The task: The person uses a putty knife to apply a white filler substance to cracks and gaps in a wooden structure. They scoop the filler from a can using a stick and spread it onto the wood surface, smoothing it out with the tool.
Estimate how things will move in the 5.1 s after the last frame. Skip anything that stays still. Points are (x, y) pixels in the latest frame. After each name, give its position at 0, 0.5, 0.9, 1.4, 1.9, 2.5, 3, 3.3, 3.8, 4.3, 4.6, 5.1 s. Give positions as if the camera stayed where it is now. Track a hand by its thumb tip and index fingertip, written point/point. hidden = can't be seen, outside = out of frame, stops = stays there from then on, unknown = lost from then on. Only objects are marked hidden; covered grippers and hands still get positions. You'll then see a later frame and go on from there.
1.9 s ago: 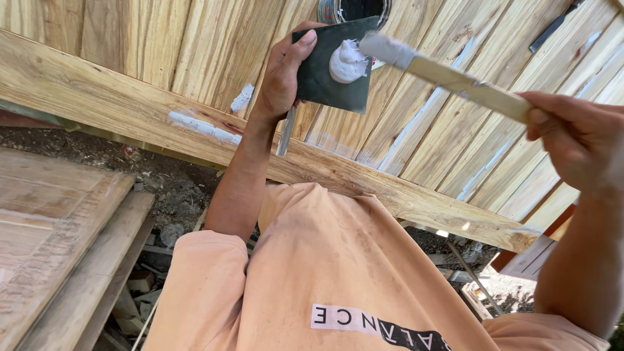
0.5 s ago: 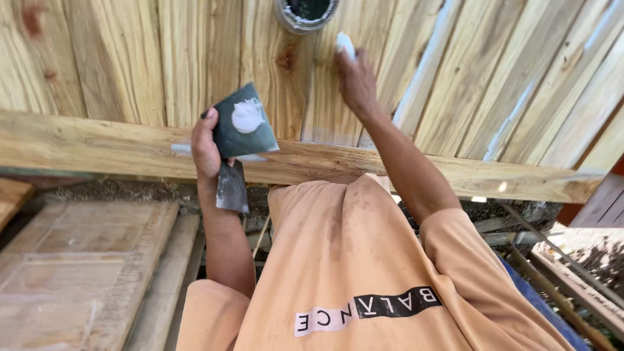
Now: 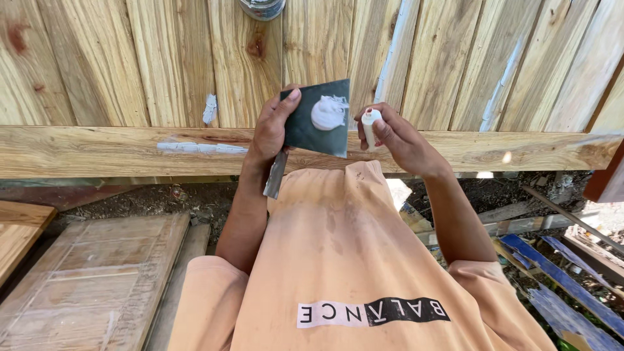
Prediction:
small white hardener tube: (371, 127) (374, 150) (372, 145) (353, 115) (273, 56) stops
dark metal scraper with filler blob: (317, 118) (332, 147) (330, 143) (305, 132) (288, 105) (318, 137) (352, 205) (332, 203) (313, 172) (332, 169) (336, 171) (336, 187)
plain dark metal scraper: (276, 174) (286, 201) (284, 204) (268, 195) (290, 184) (387, 182) (388, 198) (372, 182) (341, 176) (359, 203) (375, 191) (377, 224)
left hand: (293, 92)/(308, 94) (306, 121)/(320, 117) (308, 120)/(323, 118) (277, 110)/(294, 107) (250, 103)/(276, 107) (294, 165)/(298, 154) (349, 216)/(344, 188) (322, 196)/(333, 178) (303, 155)/(316, 145) (312, 154)/(333, 140) (313, 156)/(332, 138) (311, 193)/(325, 159)
right hand: (371, 125)/(361, 119) (375, 148)/(366, 143) (372, 144)/(368, 138) (347, 122)/(360, 121) (312, 182)/(291, 162) (393, 190)/(395, 167) (390, 204)/(380, 192) (372, 202)/(355, 200) (346, 188)/(340, 176) (364, 221)/(358, 212) (376, 210)/(368, 198) (390, 233)/(397, 196)

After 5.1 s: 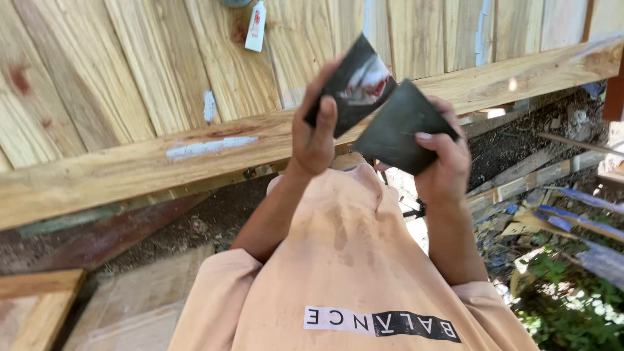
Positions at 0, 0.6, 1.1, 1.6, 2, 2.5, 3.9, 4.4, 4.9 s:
dark metal scraper with filler blob: (353, 86) (346, 131) (339, 121) (349, 115) (350, 117) (371, 122) (345, 107) (354, 89) (368, 99)
plain dark metal scraper: (406, 129) (381, 118) (388, 110) (384, 140) (413, 118) (404, 134) (387, 116) (411, 118) (391, 113)
left hand: (329, 98)/(334, 61) (344, 102)/(356, 103) (328, 94)/(342, 93) (331, 101)/(348, 79) (316, 104)/(335, 82) (366, 129)/(373, 96) (333, 102)/(343, 77) (339, 107)/(340, 76) (365, 95)/(369, 77)
right hand: (422, 132)/(418, 92) (379, 145)/(366, 129) (373, 138)/(368, 122) (377, 158)/(381, 149) (408, 135)/(400, 125) (414, 146)/(410, 111) (391, 139)/(381, 126) (417, 127)/(418, 90) (396, 132)/(381, 115)

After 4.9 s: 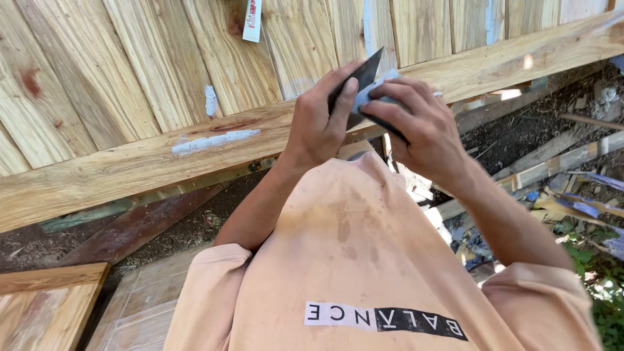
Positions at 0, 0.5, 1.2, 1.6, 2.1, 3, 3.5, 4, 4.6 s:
dark metal scraper with filler blob: (358, 86) (353, 90) (394, 128) (407, 98) (407, 73) (351, 80) (352, 96) (365, 83) (371, 73)
plain dark metal scraper: (382, 99) (391, 104) (514, 105) (415, 166) (435, 101) (393, 87) (405, 97) (405, 106) (452, 64)
left hand: (353, 82)/(358, 63) (336, 77)/(351, 53) (388, 107)/(406, 95) (380, 82)/(393, 73) (398, 96)/(395, 54) (349, 69)/(357, 75) (355, 74)/(361, 84) (343, 74)/(360, 54) (333, 70)/(352, 56)
right hand: (389, 119)/(371, 102) (391, 127)/(381, 113) (523, 47)/(498, 25) (451, 57)/(408, 75) (449, 100)/(443, 68) (405, 110)/(386, 97) (400, 119)/(380, 101) (405, 129)/(399, 114) (447, 83)/(435, 68)

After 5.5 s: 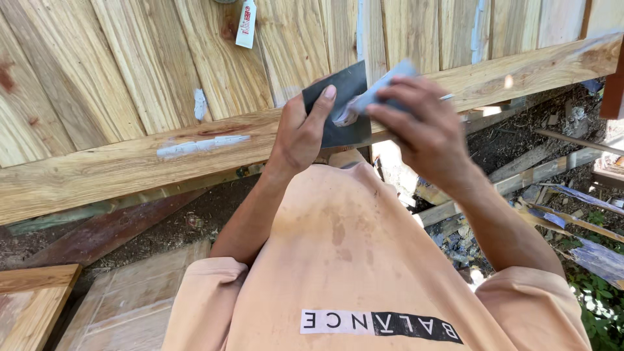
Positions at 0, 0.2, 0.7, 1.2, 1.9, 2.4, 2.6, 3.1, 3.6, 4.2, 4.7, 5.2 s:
dark metal scraper with filler blob: (339, 104) (338, 108) (356, 115) (359, 89) (353, 124) (344, 114) (356, 110) (397, 125) (573, 142) outside outside outside
plain dark metal scraper: (388, 92) (393, 100) (404, 134) (436, 126) (402, 120) (402, 126) (393, 147) (451, 131) outside (620, 132) outside outside
left hand: (332, 84)/(345, 79) (329, 90)/(338, 86) (335, 104)/(353, 88) (335, 105)/(339, 70) (348, 101)/(360, 116) (338, 89)/(353, 96) (339, 96)/(355, 81) (378, 111)/(395, 103) (558, 140)/(561, 115) (621, 61)/(616, 53) outside outside
right hand: (379, 124)/(367, 109) (376, 128)/(368, 115) (401, 159)/(392, 142) (427, 137)/(438, 98) (382, 144)/(371, 133) (398, 141)/(386, 131) (397, 156)/(394, 149) (446, 146)/(445, 137) outside (623, 132)/(621, 110) outside outside

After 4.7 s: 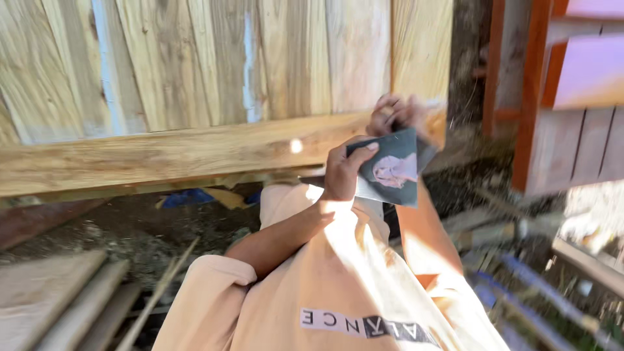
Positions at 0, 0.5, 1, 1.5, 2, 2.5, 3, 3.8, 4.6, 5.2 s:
dark metal scraper with filler blob: (384, 168) (518, 140) (468, 148) (497, 60) (364, 87) (376, 90) (372, 70) outside outside outside
plain dark metal scraper: (421, 148) (479, 133) (530, 120) outside outside outside outside outside outside outside
left hand: (375, 145)/(383, 141) (490, 126)/(491, 115) (429, 148)/(446, 132) (476, 60)/(480, 53) (349, 102)/(349, 93) (355, 104)/(357, 96) (353, 85)/(355, 76) outside outside (363, 1)/outside
right hand: (417, 101)/(390, 107) (538, 50)/(495, 85) (535, 92)/(523, 89) outside/(576, 13) outside outside outside outside outside outside

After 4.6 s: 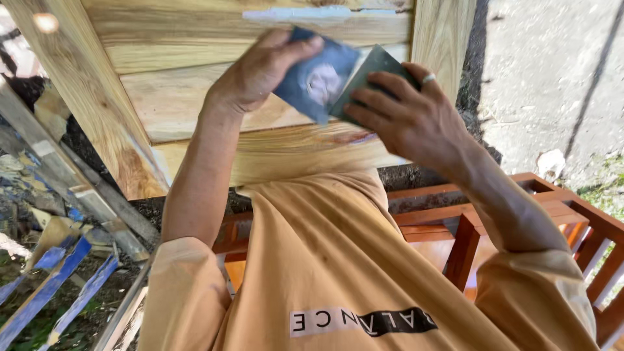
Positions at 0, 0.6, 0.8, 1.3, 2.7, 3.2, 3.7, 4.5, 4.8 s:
dark metal scraper with filler blob: (315, 75) (216, 121) (229, 111) (234, 121) (240, 89) (252, 95) (314, 90) (308, 117) (236, 108)
plain dark metal scraper: (371, 88) (370, 35) (376, 36) (362, 40) (388, 35) (388, 39) (347, 108) (330, 169) (367, 78)
left hand: (300, 40)/(314, 44) (196, 105)/(207, 101) (207, 97)/(218, 95) (217, 103)/(229, 101) (219, 71)/(232, 70) (233, 78)/(243, 79) (294, 81)/(307, 74) (306, 98)/(315, 102) (221, 90)/(230, 80)
right hand: (381, 119)/(360, 108) (365, 59)/(361, 26) (367, 58)/(361, 33) (360, 64)/(352, 29) (377, 60)/(377, 26) (382, 64)/(378, 36) (355, 121)/(348, 103) (347, 178)/(324, 168) (373, 101)/(366, 73)

